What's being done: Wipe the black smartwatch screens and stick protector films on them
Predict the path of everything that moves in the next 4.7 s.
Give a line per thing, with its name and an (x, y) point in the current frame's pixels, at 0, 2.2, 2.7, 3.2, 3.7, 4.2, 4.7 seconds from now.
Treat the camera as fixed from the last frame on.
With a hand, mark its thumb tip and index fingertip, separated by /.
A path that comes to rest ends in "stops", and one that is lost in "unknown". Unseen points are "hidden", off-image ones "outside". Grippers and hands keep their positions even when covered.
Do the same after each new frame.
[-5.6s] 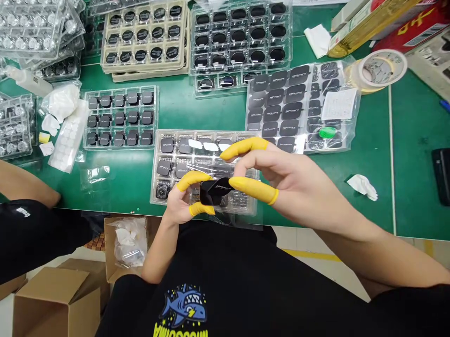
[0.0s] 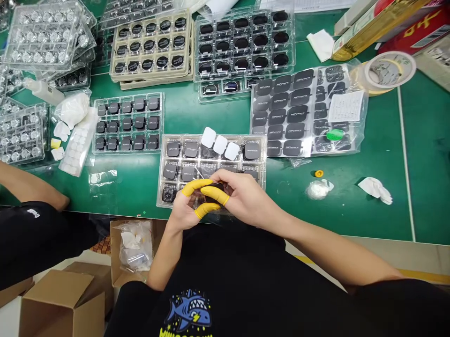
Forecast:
black square smartwatch: (210, 195) (249, 195) (251, 198) stops
black protector film with logo: (210, 195) (249, 195) (251, 198) stops
clear strip of protector films: (219, 150) hidden (227, 248) (239, 268) (228, 248) (227, 237) (209, 229)
right hand: (205, 191)/(211, 194) (245, 203)/(240, 190) (259, 269)/(230, 260) (266, 254)/(246, 256) (244, 255)/(239, 234) (240, 238)/(242, 237) (225, 201)/(226, 199)

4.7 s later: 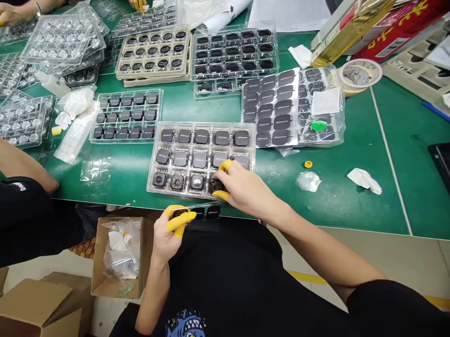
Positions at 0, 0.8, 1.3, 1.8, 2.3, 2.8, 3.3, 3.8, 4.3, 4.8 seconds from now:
clear strip of protector films: (198, 213) (198, 206) (199, 205) (202, 221) (203, 221) (216, 208) (219, 215) (218, 211) (231, 205) (214, 188)
black square smartwatch: (217, 185) (214, 217) (207, 207) (213, 217) (212, 224) (203, 216) (205, 223) (204, 218) (216, 211) (204, 208)
small white wiping cloth: (364, 180) (364, 180) (364, 180) (364, 180) (364, 180) (364, 180) (364, 180) (369, 171) (361, 183) (216, 202)
left hand: (186, 220)/(192, 217) (216, 227)/(209, 203) (208, 217)/(211, 206) (220, 239)/(212, 196) (221, 246)/(214, 206) (211, 237)/(200, 205) (212, 238)/(202, 208) (213, 234)/(199, 205) (223, 232)/(213, 198) (211, 233)/(205, 196)
right hand: (216, 189)/(216, 185) (205, 221)/(208, 207) (212, 207)/(210, 205) (208, 212)/(214, 208) (209, 215)/(220, 216) (273, 196)/(277, 199) (299, 175)/(312, 180) (356, 169)/(360, 161) (344, 181)/(353, 176) (239, 200)/(218, 196)

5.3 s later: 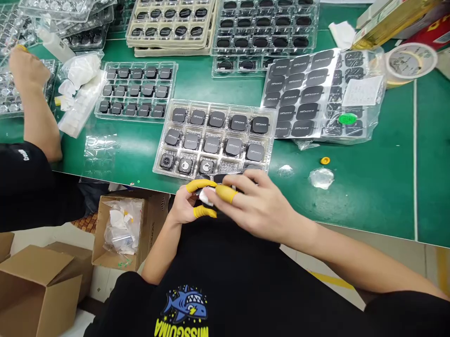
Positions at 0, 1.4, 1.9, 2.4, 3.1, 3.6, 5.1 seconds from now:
clear strip of protector films: (221, 179) (217, 173) (217, 173) (219, 173) (216, 180) (214, 175) (204, 176)
black square smartwatch: (205, 198) (207, 190) (207, 190) (206, 193) (205, 196) (202, 190) (191, 195)
small white wiping cloth: (206, 196) (210, 189) (211, 187) (217, 188) (219, 205) (207, 195) (219, 208)
left hand: (215, 221)/(214, 186) (213, 208)/(208, 178) (211, 206)/(206, 178) (212, 215)/(207, 180) (209, 219)/(207, 184) (204, 212)/(200, 177) (190, 218)/(191, 182)
right hand: (220, 199)/(207, 198) (223, 194)/(207, 193) (226, 189)/(211, 186) (233, 191)/(217, 181) (233, 208)/(226, 210) (220, 203)/(207, 199) (237, 212)/(221, 213)

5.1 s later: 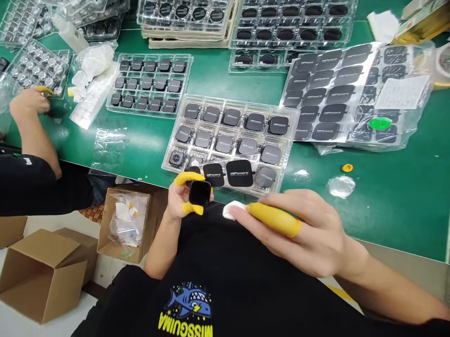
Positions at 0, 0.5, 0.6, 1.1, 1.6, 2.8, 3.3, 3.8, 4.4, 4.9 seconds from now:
clear strip of protector films: (214, 175) (226, 177) (231, 179) (219, 173) (225, 175) (224, 174) (229, 176) stops
black square smartwatch: (200, 194) (212, 196) (217, 195) (206, 191) (211, 194) (210, 195) (212, 197) (210, 193) (215, 195) (212, 193)
small white wiping cloth: (231, 211) (213, 206) (211, 204) (233, 209) (221, 189) (221, 189) (211, 190) (214, 192) (215, 187) (218, 192)
left hand: (199, 218)/(200, 181) (213, 220)/(212, 182) (222, 217)/(218, 183) (209, 214)/(206, 177) (217, 220)/(211, 181) (215, 222)/(210, 181) (220, 218)/(217, 183) (219, 217)/(218, 183) (223, 217)/(219, 184) (226, 214)/(221, 183)
right hand: (250, 216)/(233, 215) (230, 210)/(213, 215) (225, 208)/(211, 213) (252, 213)/(234, 205) (238, 197)/(216, 191) (240, 193)/(222, 187) (224, 200)/(211, 197) (226, 202)/(212, 196) (228, 195)/(215, 192) (231, 200)/(217, 196)

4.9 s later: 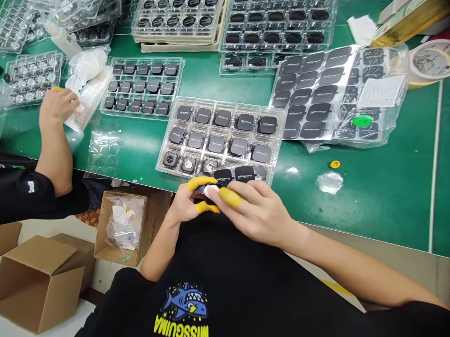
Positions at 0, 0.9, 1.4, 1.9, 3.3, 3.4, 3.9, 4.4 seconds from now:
clear strip of protector films: (224, 176) (220, 176) (223, 179) (223, 182) (246, 194) (246, 197) (246, 187) (245, 192)
black square smartwatch: (205, 193) (207, 196) (208, 196) (206, 202) (208, 209) (211, 207) (214, 199) (214, 203)
small white wiping cloth: (210, 191) (226, 198) (208, 203) (386, 167) (427, 176) stops
left hand: (219, 213)/(215, 183) (211, 224)/(206, 182) (208, 222)/(208, 183) (205, 224)/(206, 187) (210, 235)/(211, 196) (213, 230)/(216, 192) (217, 219)/(216, 186) (218, 220)/(215, 188)
right hand: (223, 199)/(209, 196) (240, 199)/(226, 191) (223, 212)/(213, 212) (379, 171)/(382, 162) (265, 196)/(261, 193) (265, 195)/(259, 190) (254, 204)/(264, 167) (257, 198)/(255, 179)

